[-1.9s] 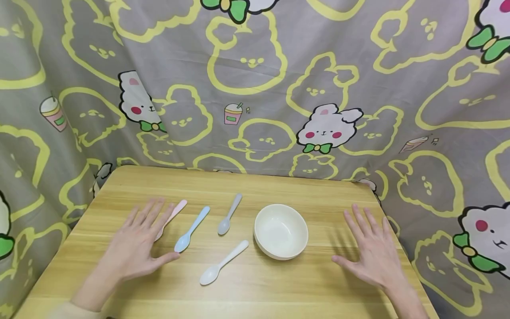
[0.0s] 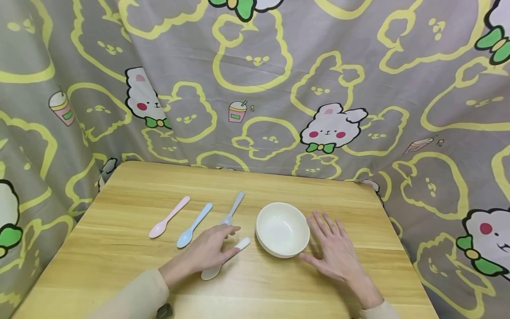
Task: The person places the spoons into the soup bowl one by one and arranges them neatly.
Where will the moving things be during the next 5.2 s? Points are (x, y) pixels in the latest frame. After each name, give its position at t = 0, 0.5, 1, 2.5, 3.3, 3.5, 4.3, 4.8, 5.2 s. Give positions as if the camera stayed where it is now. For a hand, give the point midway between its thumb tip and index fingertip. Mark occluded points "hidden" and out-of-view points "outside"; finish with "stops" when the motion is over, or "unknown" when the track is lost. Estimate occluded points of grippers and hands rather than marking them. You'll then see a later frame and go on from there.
white plastic spoon: (225, 260) (225, 260) (225, 260) (228, 261) (228, 250) (229, 246) (242, 227) (249, 217) (257, 212)
left hand: (239, 241) (239, 243) (240, 246) (241, 250) (239, 237) (240, 232) (246, 210) (250, 201) (258, 196)

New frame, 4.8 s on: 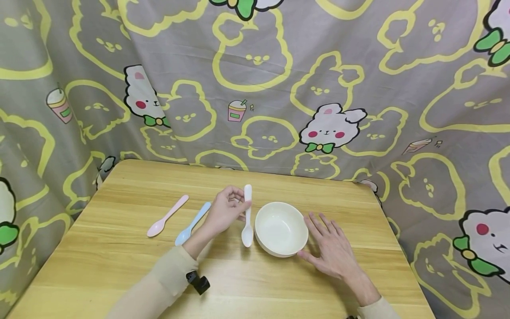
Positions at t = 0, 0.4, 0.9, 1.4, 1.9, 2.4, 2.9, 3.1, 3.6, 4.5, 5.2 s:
white plastic spoon: (248, 216) (256, 211) (272, 214) (282, 217) (285, 222) stops
left hand: (249, 200) (257, 195) (274, 199) (287, 202) (291, 208) (293, 213) (294, 214) (294, 214) (287, 211) (274, 199) (255, 195)

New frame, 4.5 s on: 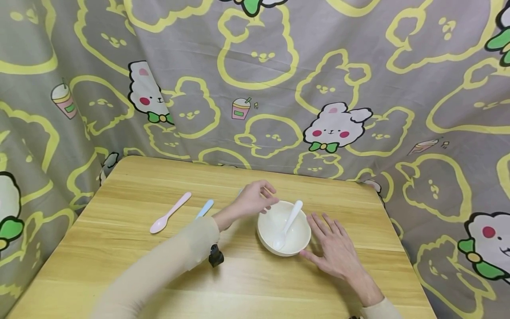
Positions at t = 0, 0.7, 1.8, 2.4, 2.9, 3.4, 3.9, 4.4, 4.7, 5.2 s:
left hand: (277, 198) (259, 194) (241, 195) (238, 195) (239, 197) (240, 199) (240, 201) (240, 202) stops

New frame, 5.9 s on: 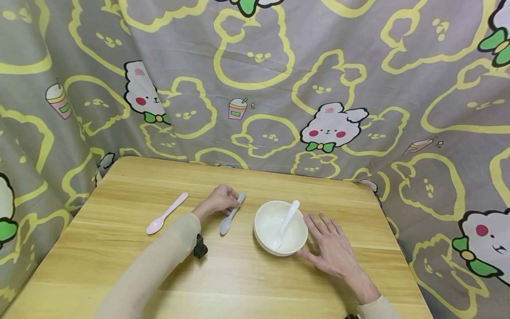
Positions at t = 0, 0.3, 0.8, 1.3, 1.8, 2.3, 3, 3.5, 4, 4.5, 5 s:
gray plastic spoon: (233, 214) (235, 209) (240, 200) (246, 195) (254, 193) (265, 196) (272, 203) (274, 207) (276, 210) (278, 213) (279, 214)
left hand: (239, 204) (241, 198) (244, 187) (250, 182) (258, 180) (268, 182) (275, 190) (278, 194) (281, 198) (282, 200) (283, 202)

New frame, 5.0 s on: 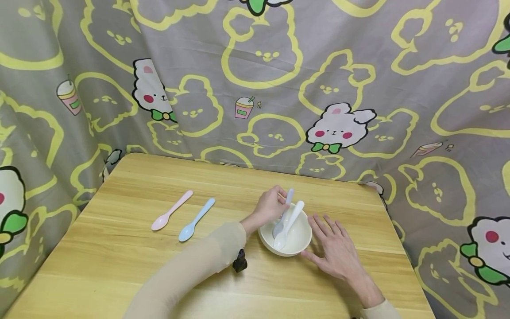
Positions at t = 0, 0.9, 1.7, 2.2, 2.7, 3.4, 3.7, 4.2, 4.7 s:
left hand: (288, 203) (292, 208) (292, 210) (289, 204) (283, 200) (272, 196) (264, 193) (242, 191) (221, 193)

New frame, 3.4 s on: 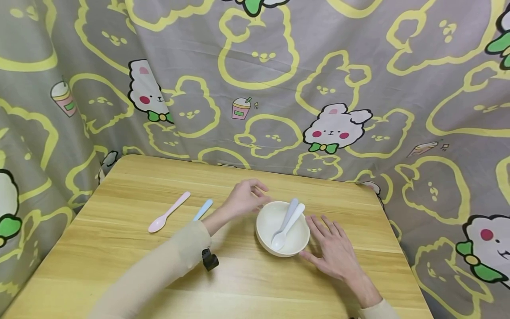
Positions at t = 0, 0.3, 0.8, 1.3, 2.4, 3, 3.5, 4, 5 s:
light blue plastic spoon: (197, 218) (197, 218) (197, 218) (197, 218) (197, 218) (197, 218) (199, 223) (198, 225) (209, 221)
left hand: (270, 197) (262, 193) (239, 192) (219, 194) (197, 209) (199, 214) (201, 215) (201, 216) (210, 210)

